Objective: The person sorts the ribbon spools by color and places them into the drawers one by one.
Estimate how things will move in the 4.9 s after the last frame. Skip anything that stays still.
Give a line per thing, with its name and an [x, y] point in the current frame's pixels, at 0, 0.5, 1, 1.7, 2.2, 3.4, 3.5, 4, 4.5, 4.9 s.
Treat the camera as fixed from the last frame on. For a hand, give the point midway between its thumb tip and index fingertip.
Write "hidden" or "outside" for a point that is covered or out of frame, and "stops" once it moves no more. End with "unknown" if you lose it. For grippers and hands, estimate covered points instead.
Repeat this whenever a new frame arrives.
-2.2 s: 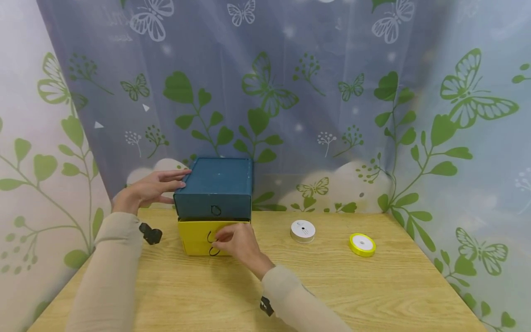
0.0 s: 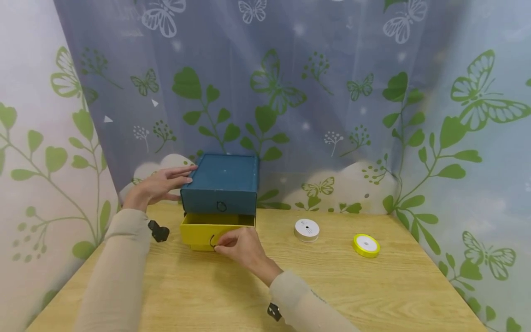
yellow drawer with loop handle: [217, 231] [216, 232] [216, 235] [215, 238] [214, 242] [213, 247] [213, 248] [212, 252] stops
right hand: [218, 244] [219, 246] [218, 252] [216, 259] [215, 266] [214, 277] [214, 279] [212, 285] [212, 282] [234, 257]

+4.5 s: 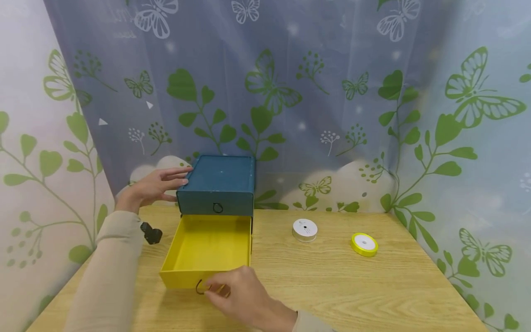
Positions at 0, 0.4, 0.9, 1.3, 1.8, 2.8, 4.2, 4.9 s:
white ribbon spool: [304, 230] [304, 230] [304, 230] [304, 230] [303, 229] [302, 229] [299, 229] [291, 230]
right hand: [208, 284] [230, 258] [273, 225] [294, 219] [302, 222] [297, 226] [295, 230] [286, 232]

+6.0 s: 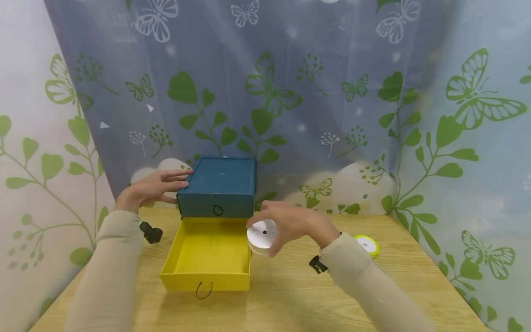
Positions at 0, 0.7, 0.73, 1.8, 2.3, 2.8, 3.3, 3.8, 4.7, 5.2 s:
white ribbon spool: [263, 235] [240, 239] [239, 239] [220, 246] [215, 248] [206, 253] [197, 251] [196, 249] [201, 254] [200, 251]
right hand: [258, 240] [238, 244] [238, 244] [222, 249] [218, 251] [209, 254] [200, 252] [199, 251] [201, 248] [199, 247]

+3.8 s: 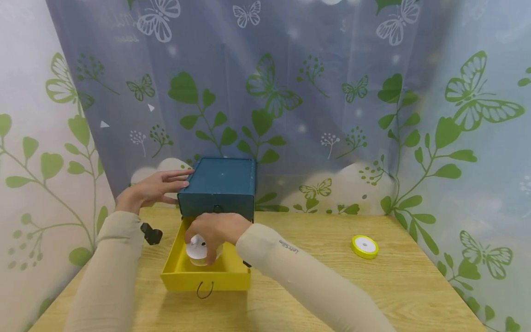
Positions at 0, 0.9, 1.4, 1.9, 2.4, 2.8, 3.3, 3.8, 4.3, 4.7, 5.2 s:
right hand: [200, 251] [202, 248] [200, 246] [208, 266] [210, 282] [209, 288] [210, 292] [208, 290] [210, 280] [212, 274] [212, 264]

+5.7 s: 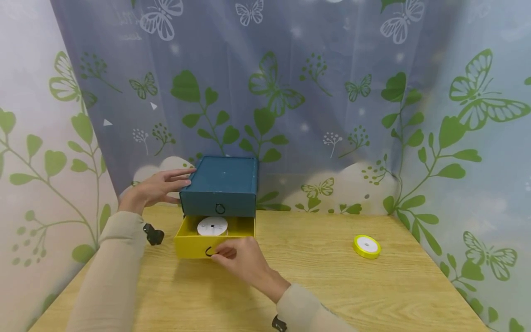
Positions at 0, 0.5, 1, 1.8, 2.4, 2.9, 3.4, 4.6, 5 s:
yellow drawer with loop handle: [215, 240] [216, 238] [216, 236] [217, 232] [219, 227] stops
right hand: [215, 252] [214, 248] [219, 245] [221, 237] [222, 229] [223, 227] [223, 231] [226, 250] [228, 250]

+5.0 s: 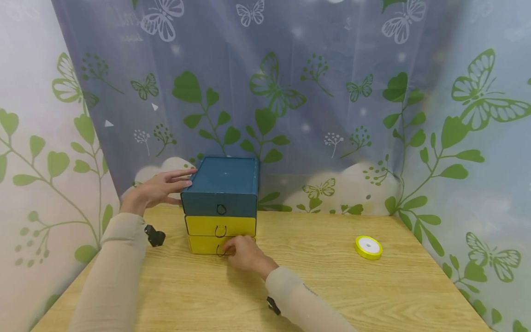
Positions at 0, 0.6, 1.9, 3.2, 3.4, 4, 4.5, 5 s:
yellow drawer with loop handle: [222, 245] [221, 246] [219, 256] [218, 264] [217, 265] [216, 270] stops
right hand: [229, 251] [225, 251] [220, 268] [219, 283] [219, 285] [216, 297] [215, 302] [215, 304]

